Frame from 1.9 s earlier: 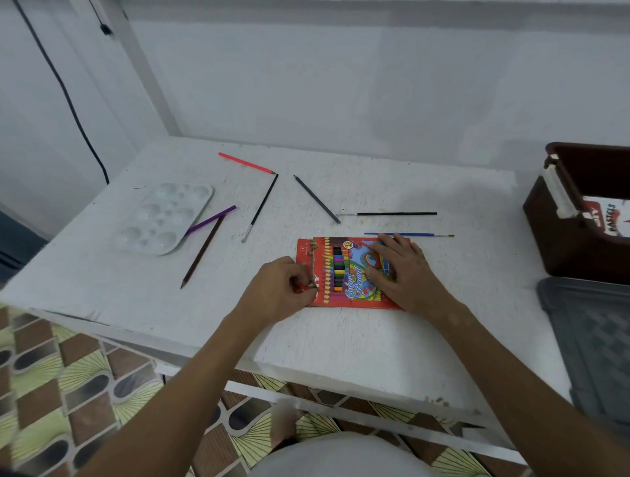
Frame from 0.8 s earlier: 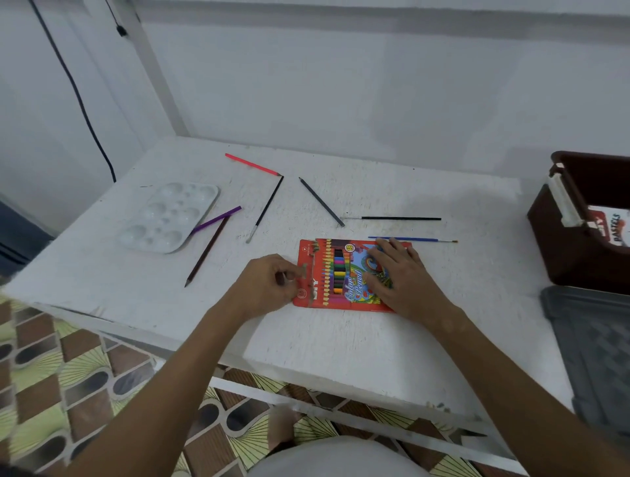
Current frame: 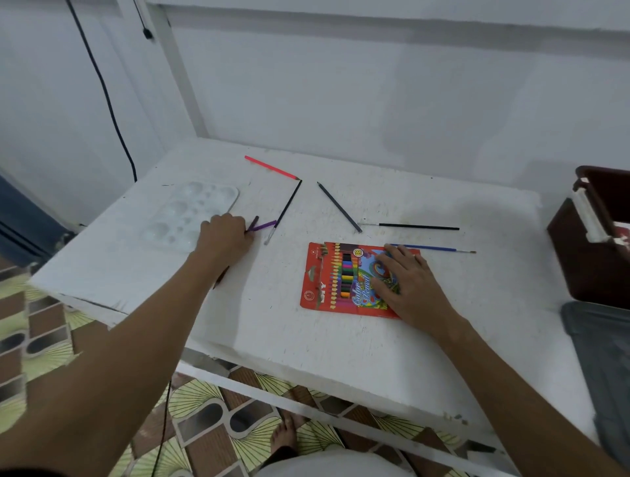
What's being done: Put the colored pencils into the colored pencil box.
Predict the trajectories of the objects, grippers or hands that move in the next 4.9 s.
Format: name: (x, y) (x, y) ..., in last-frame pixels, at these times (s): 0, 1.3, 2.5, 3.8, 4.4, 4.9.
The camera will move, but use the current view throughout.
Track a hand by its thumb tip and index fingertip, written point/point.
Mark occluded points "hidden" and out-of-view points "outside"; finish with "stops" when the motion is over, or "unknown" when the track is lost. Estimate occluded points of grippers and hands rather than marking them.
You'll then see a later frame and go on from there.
purple pencil: (255, 228) (276, 285) (313, 301) hidden hidden hidden
brown pencil: (248, 230) (290, 288) hidden hidden hidden hidden
left hand: (249, 228)/(238, 234) (263, 289)/(271, 295) (307, 298)/(315, 292) (314, 300)/(319, 290) (320, 303)/(318, 300) (328, 306)/(315, 302)

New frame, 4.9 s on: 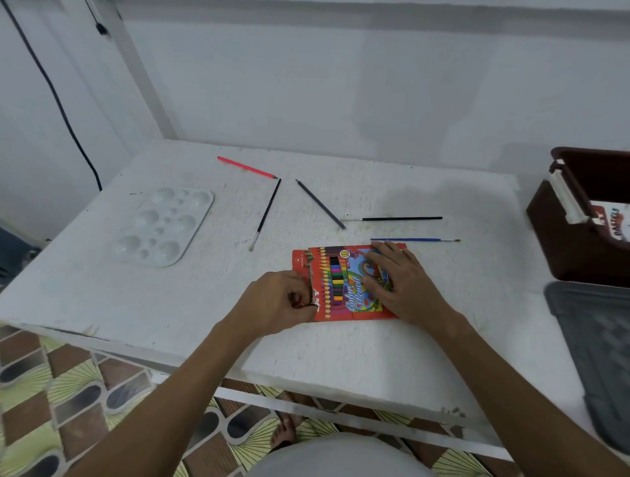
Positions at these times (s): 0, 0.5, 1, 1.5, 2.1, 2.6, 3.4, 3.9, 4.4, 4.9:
bright red pencil: (247, 167) (247, 167) (247, 167) (242, 170) (318, 210) (321, 215) (267, 285) (268, 297) (269, 302) (285, 306)
dark gray pencil: (321, 205) (321, 205) (321, 205) (321, 205) (323, 208) (325, 212) (269, 281) (271, 293) (271, 297) (291, 302)
left hand: (317, 309)/(303, 306) (307, 306)/(312, 304) (287, 210)/(295, 203) (257, 170)/(259, 170) (299, 186)/(300, 191) (310, 205)/(315, 205) (238, 276)/(249, 288) (240, 290)/(259, 293) (241, 290)/(260, 295) (267, 300)/(285, 294)

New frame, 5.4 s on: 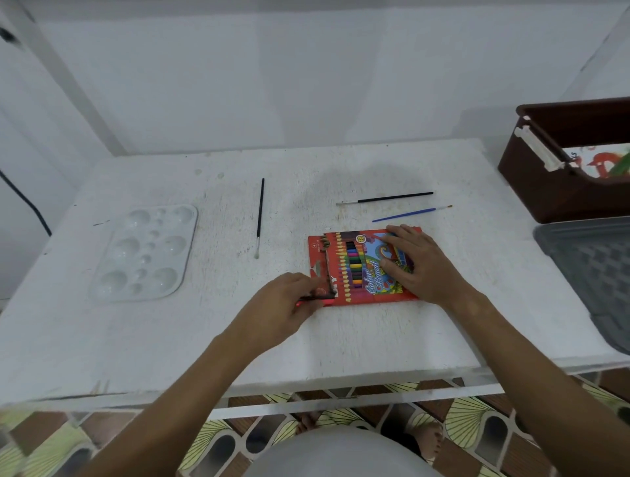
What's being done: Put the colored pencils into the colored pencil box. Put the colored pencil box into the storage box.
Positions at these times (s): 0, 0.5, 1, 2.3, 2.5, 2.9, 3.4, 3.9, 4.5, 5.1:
red colored pencil box: (366, 266) (366, 266) (366, 266) (366, 266) (366, 266) (367, 273) (377, 266) (513, 158) outside (616, 160)
left hand: (321, 302)/(328, 280) (334, 303)/(336, 293) (316, 302)/(321, 293) (330, 298)/(335, 293) (331, 298)/(334, 295) (314, 276)/(306, 274) (341, 270)/(323, 260) (481, 147)/(469, 138) (598, 115)/(587, 112) (585, 159)/(557, 146)
right hand: (383, 261)/(383, 235) (383, 262)/(384, 234) (382, 261)/(384, 235) (381, 261)/(384, 235) (381, 261)/(383, 235) (370, 267)/(382, 228) (380, 266)/(387, 239) (551, 146)/(539, 124) outside outside

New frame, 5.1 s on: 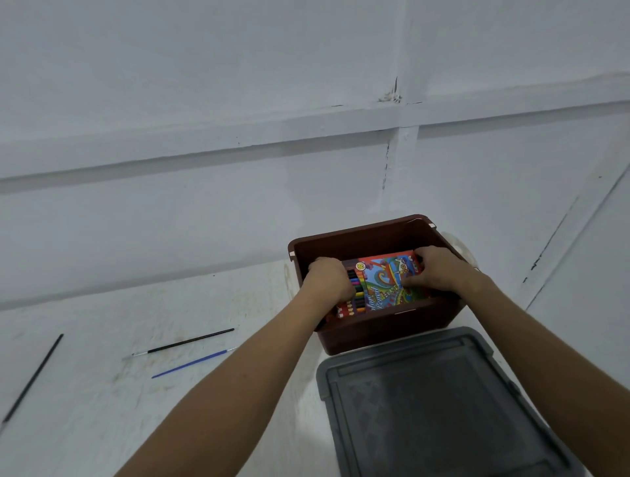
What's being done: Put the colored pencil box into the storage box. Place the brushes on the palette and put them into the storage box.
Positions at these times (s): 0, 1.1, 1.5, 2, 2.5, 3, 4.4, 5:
red colored pencil box: (379, 283) hidden hidden hidden (345, 290) stops
white paint palette: outside outside outside outside (141, 395) (146, 442) (151, 440) (151, 440)
black paintbrush: (30, 383) (30, 383) (30, 383) (30, 383) (30, 383) (30, 383) (41, 372) (39, 373)
black paintbrush: (181, 343) (181, 343) (181, 343) (181, 343) (181, 343) (181, 343) (181, 343) (163, 348)
blue paintbrush: (197, 362) (197, 362) (197, 362) (197, 362) (197, 362) (197, 362) (180, 327) (163, 337)
left hand: (353, 285)/(335, 271) outside outside outside (82, 389)/(77, 363) (88, 432)/(93, 428) (26, 385)/(40, 379) (22, 384)/(38, 384)
right hand: (401, 283)/(410, 262) outside outside (45, 285)/(50, 312) (183, 376)/(181, 358) (185, 419)/(197, 407) (180, 313)/(180, 312) (170, 341)/(172, 334)

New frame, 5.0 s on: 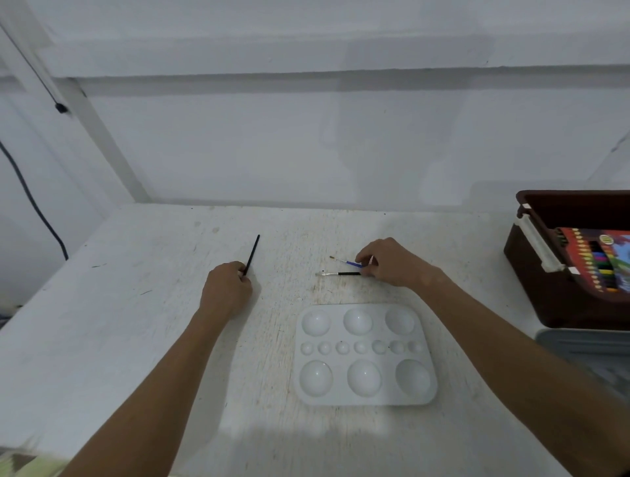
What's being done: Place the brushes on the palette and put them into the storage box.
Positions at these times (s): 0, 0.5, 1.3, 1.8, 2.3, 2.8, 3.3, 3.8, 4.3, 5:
white paint palette: (363, 353) (363, 353) (363, 353) (363, 353) (363, 353) (363, 353) (364, 355) (392, 325) outside outside
black paintbrush: (247, 268) (269, 268) (368, 351) (357, 345) (371, 348) (364, 351) (359, 352) (391, 321) outside outside
black paintbrush: (354, 273) (354, 272) (375, 328) (368, 344) (375, 348) (365, 353) (358, 354) (397, 324) outside outside
blue paintbrush: (356, 264) (363, 269) (356, 327) (363, 340) (374, 345) (368, 348) (364, 348) (396, 318) outside outside
left hand: (237, 273)/(244, 276) (250, 274)/(259, 270) (344, 350)/(351, 348) (338, 347)/(339, 339) (330, 355)/(329, 332) (316, 353)/(326, 345) (311, 354)/(311, 327) (340, 315)/(343, 307) (590, 215)/(581, 207) (586, 248)/(587, 254)
right hand: (362, 269)/(359, 263) (370, 269)/(368, 268) (362, 329)/(355, 321) (375, 348)/(366, 328) (409, 348)/(406, 316) (424, 353)/(423, 330) (420, 360)/(420, 332) (461, 333)/(457, 315) outside outside

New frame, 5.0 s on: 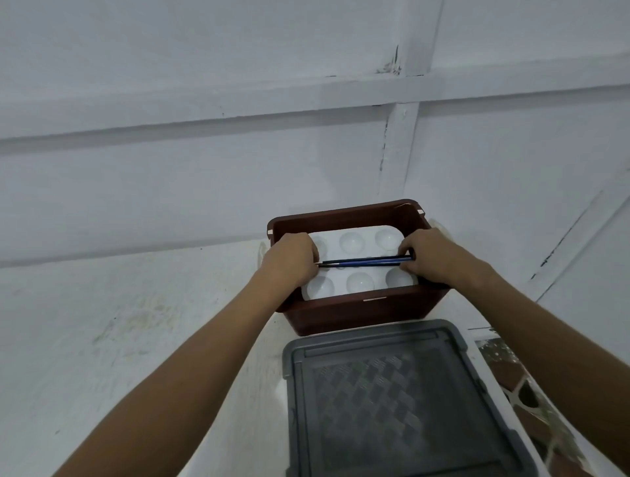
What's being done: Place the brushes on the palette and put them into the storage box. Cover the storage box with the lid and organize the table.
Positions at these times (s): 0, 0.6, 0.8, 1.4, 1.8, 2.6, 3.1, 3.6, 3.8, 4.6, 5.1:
gray storage box lid: (397, 408) (397, 408) (397, 408) (397, 408) (397, 408) (391, 412) (360, 278) (355, 244) stops
left hand: (309, 263)/(312, 267) (323, 269)/(319, 253) (323, 274)/(320, 257) (324, 267)/(318, 249) (310, 378)/(295, 372) (295, 411)/(281, 381) (263, 281)/(249, 259) (273, 248)/(271, 251) (275, 253)/(272, 257) (281, 252)/(257, 252) (282, 250)/(272, 266)
right hand: (398, 263)/(398, 252) (398, 261)/(394, 245) (400, 265)/(395, 248) (400, 262)/(397, 244) (439, 378)/(439, 352) (477, 435)/(499, 381) (439, 293)/(462, 251) (414, 246)/(422, 225) (417, 246)/(427, 225) (434, 241)/(448, 220) (434, 243)/(430, 250)

